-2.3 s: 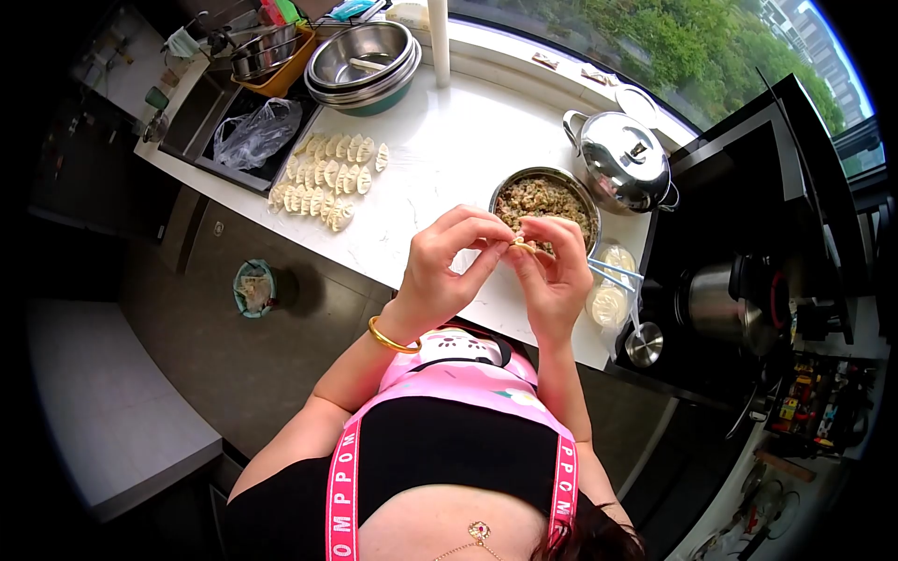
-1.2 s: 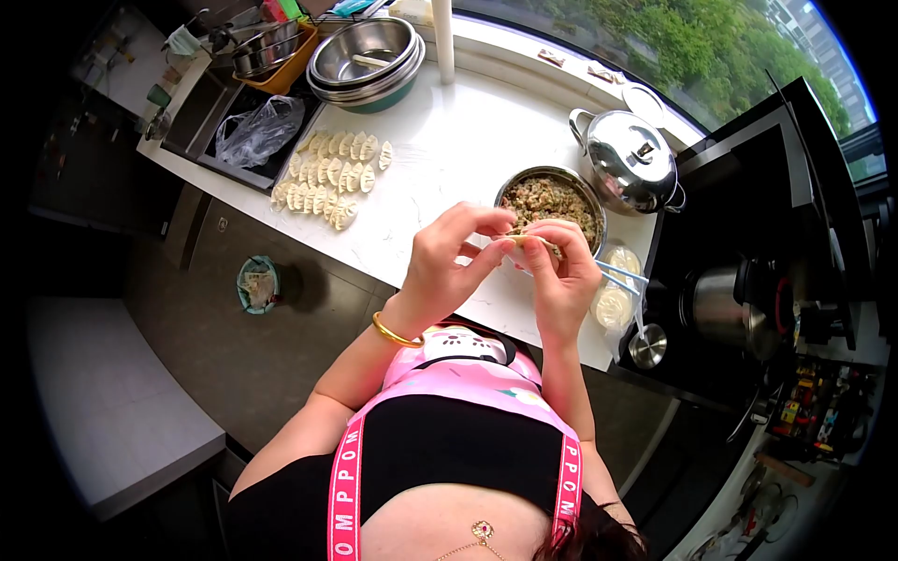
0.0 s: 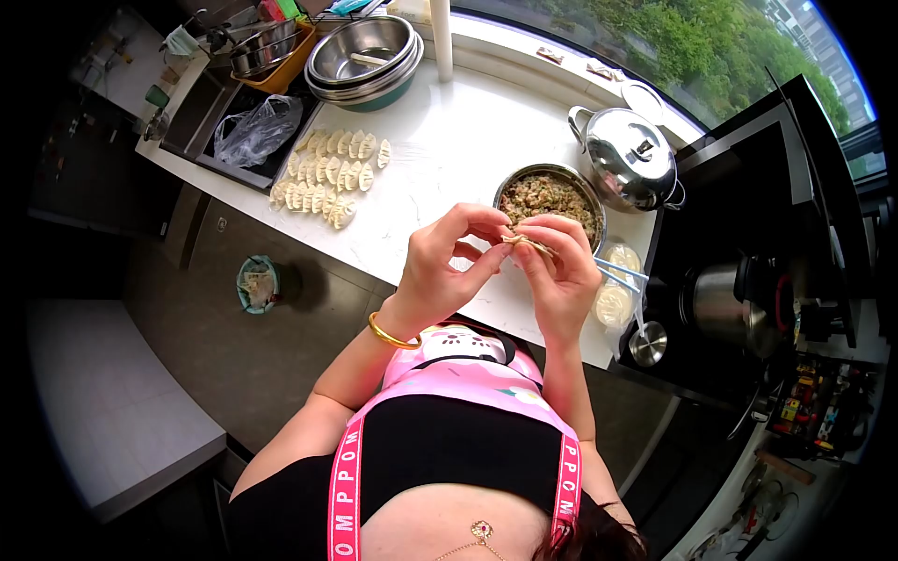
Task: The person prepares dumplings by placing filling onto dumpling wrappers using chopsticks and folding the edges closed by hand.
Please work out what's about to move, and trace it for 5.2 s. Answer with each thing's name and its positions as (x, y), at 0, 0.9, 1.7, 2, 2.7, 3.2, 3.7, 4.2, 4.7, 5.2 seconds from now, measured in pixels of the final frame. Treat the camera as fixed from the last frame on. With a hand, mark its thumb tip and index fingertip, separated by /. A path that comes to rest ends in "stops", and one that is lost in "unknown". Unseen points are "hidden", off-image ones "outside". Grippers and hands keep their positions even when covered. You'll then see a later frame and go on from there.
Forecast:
left hand: (506, 245)/(506, 226) (500, 250)/(504, 234) (500, 253)/(501, 242) (498, 253)/(501, 242) (497, 245)/(501, 236) (501, 254)/(507, 241) (500, 257)/(503, 243) (508, 256)/(508, 240) (510, 254)/(515, 245) (500, 235)/(503, 232)
right hand: (517, 246)/(525, 231) (518, 247)/(524, 237) (515, 254)/(518, 246) (518, 254)/(524, 245) (514, 256)/(522, 248) (515, 249)/(525, 243) (519, 252)/(522, 244) (531, 253)/(525, 246) (539, 250)/(531, 241) (537, 260)/(539, 248)

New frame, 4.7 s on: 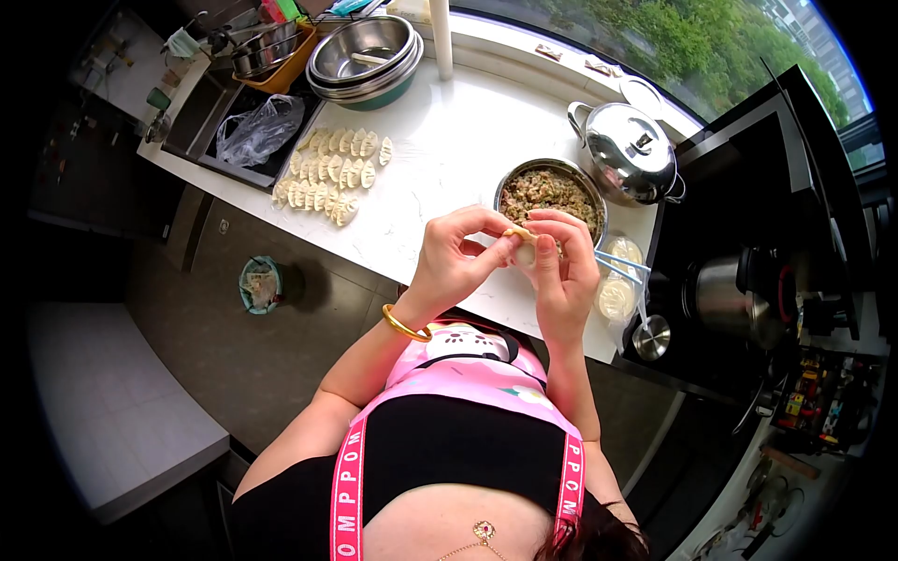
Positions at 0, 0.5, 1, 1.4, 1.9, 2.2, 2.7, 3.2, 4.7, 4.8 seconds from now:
hand-folded dumpling: (523, 245) (517, 231) (534, 241) (527, 234) (516, 233) (512, 234) (523, 227) (516, 230) (508, 233) (509, 234)
left hand: (512, 241)/(517, 233) (502, 222)/(504, 220) (524, 238)/(524, 232) (519, 228)/(523, 224) (519, 233)/(512, 204) (519, 234)/(520, 204) (518, 224)/(523, 208) (523, 229)/(523, 219) (518, 234)/(516, 220) (521, 236)/(513, 213)
right hand: (541, 235)/(533, 227) (539, 247)/(541, 234) (548, 243)/(547, 239) (534, 238)/(546, 233) (532, 234)/(538, 226) (529, 230)/(538, 226) (546, 233)/(553, 232) (540, 231)/(549, 230) (527, 236)/(533, 226) (527, 235)/(532, 226)

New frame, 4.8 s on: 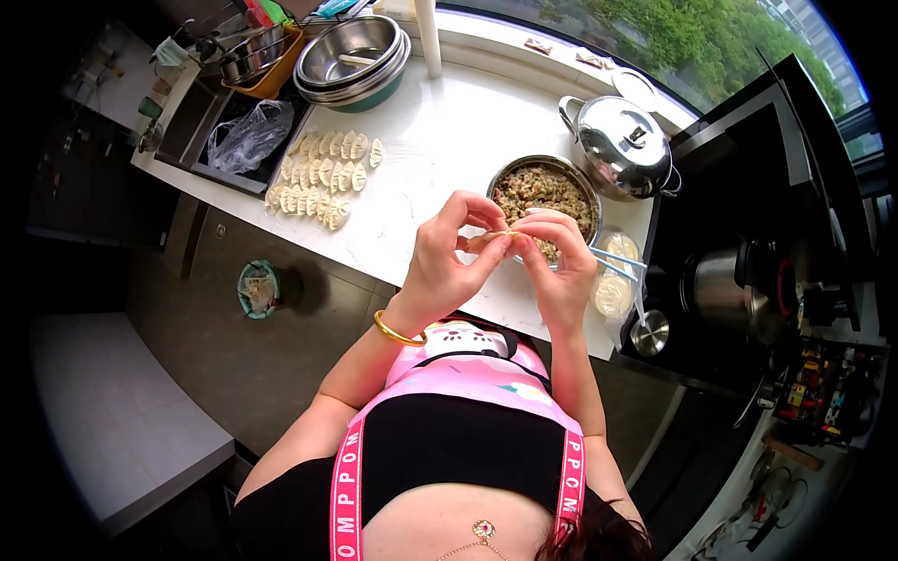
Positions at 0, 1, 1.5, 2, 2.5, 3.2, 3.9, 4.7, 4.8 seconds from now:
hand-folded dumpling: (497, 238) (534, 240) (543, 249) (586, 271) (603, 278) (646, 312) (642, 323) (639, 337) (637, 336)
left hand: (509, 240)/(499, 217) (510, 247)/(513, 212) (514, 245)/(518, 238) (572, 269)/(575, 259) (592, 275)/(594, 264) (563, 307)/(564, 303) (631, 306)/(639, 298) (558, 304)/(561, 288) (562, 301)/(563, 287)
right hand: (515, 239)/(521, 230) (555, 233)/(539, 223) (555, 249)/(546, 237) (596, 272)/(591, 259) (608, 276)/(608, 269) (659, 312)/(652, 301) (652, 321)/(649, 312) (651, 337)/(647, 329) (649, 339)/(645, 331)

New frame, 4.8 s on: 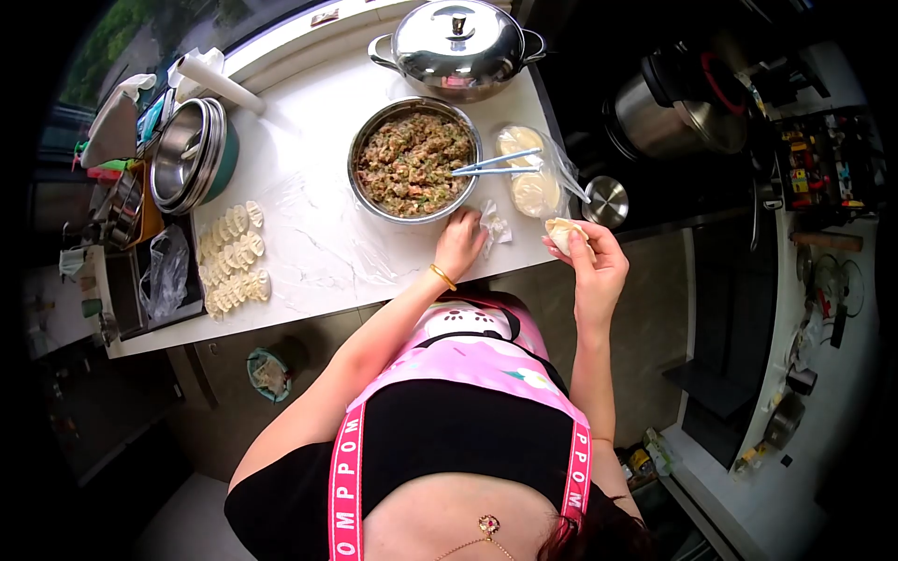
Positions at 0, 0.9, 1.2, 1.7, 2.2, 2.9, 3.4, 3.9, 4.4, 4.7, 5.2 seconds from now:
hand-folded dumpling: (563, 234) (551, 241) (516, 234) (302, 245) (280, 247) (267, 241) stops
round dumpling wrapper: hidden hidden hidden hidden hidden hidden (532, 195) (532, 195) (532, 194) (569, 189) (486, 182)
left hand: (487, 230)/(480, 216) (486, 217)/(480, 218) (474, 227)/(470, 225) (331, 299)/(327, 285) (280, 358)/(276, 351) (265, 304)/(264, 289) (383, 281)/(387, 261) (395, 276)/(394, 260) (392, 280)/(391, 264) (396, 272)/(396, 254) (375, 207)/(419, 172)
right hand: (575, 231)/(568, 224) (561, 237)/(553, 228) (526, 232)/(515, 217) (294, 232)/(290, 238) (270, 238)/(273, 240) (312, 225)/(309, 213) (565, 196)/(567, 191) (548, 190)/(552, 177) (554, 181)/(558, 177) (588, 180)/(590, 182) (530, 163)/(534, 156)

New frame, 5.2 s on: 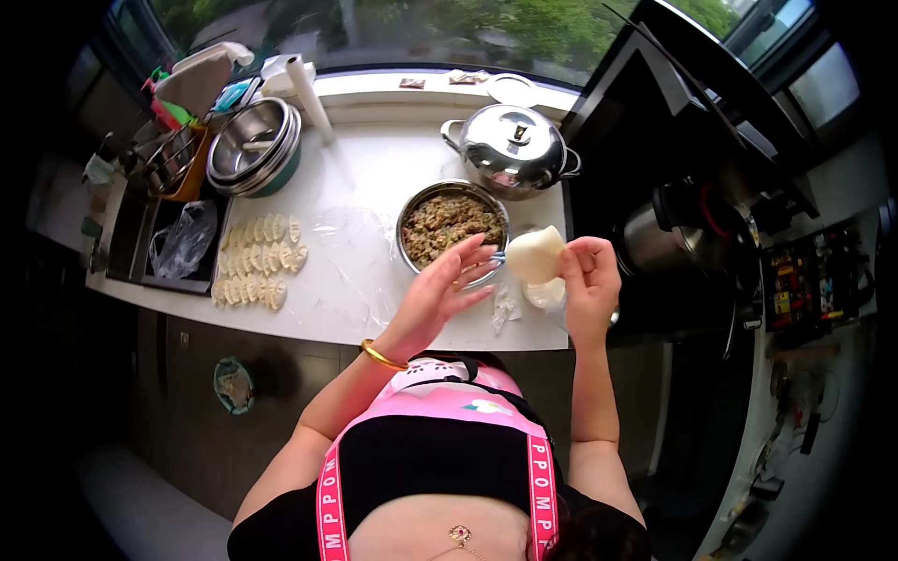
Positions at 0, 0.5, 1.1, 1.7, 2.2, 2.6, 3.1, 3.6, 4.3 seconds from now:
round dumpling wrapper: (535, 255) (456, 248) (413, 265) (369, 266) (388, 259) (404, 253) (423, 246) (425, 251) (428, 259)
pair of light blue chopsticks: (502, 258) (502, 258) (502, 258) (517, 235) (504, 250) (511, 254) (526, 229) (527, 224) (525, 231)
dollop of meat filling: hidden hidden hidden hidden hidden hidden (449, 232) (434, 250) (427, 256)
left hand: (453, 250)/(482, 238) (399, 228)/(462, 219) (345, 237)/(414, 232) (311, 244)/(373, 236) unknown
right hand: (566, 249)/(569, 246) (473, 271)/(472, 265) (526, 273)/(519, 282) (508, 219)/(508, 231) (510, 234)/(496, 243) (526, 240)/(510, 247) (570, 201)/(543, 218) (563, 183)/(541, 208) (582, 192)/(552, 218)

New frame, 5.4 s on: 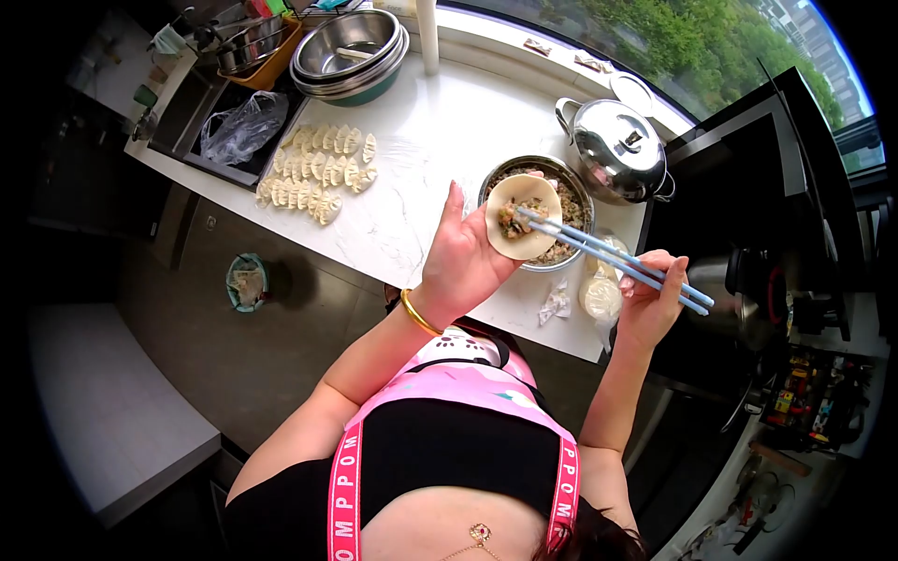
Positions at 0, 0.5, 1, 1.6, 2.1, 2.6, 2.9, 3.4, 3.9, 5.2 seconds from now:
round dumpling wrapper: (523, 217) (520, 226) (520, 231) (519, 238) (525, 245) (519, 243) (515, 230) (515, 225) hidden (517, 220)
pair of light blue chopsticks: (615, 258) (617, 254) (612, 243) (599, 235) (620, 236) (634, 244) (607, 270) (610, 271) (612, 276) (595, 289)
dollop of meat filling: (521, 219) (521, 223) (520, 229) (519, 241) (523, 245) (519, 243) (515, 230) (515, 223) hidden (515, 217)
right hand: (689, 262)/(649, 262) (683, 242)/(640, 252) (683, 237)/(640, 244) (661, 226)/(635, 232) (664, 228)/(649, 232) (686, 245)/(669, 248) (659, 259)/(644, 266) (656, 264)/(641, 267) (658, 282)/(648, 275) (632, 321)/(633, 309)

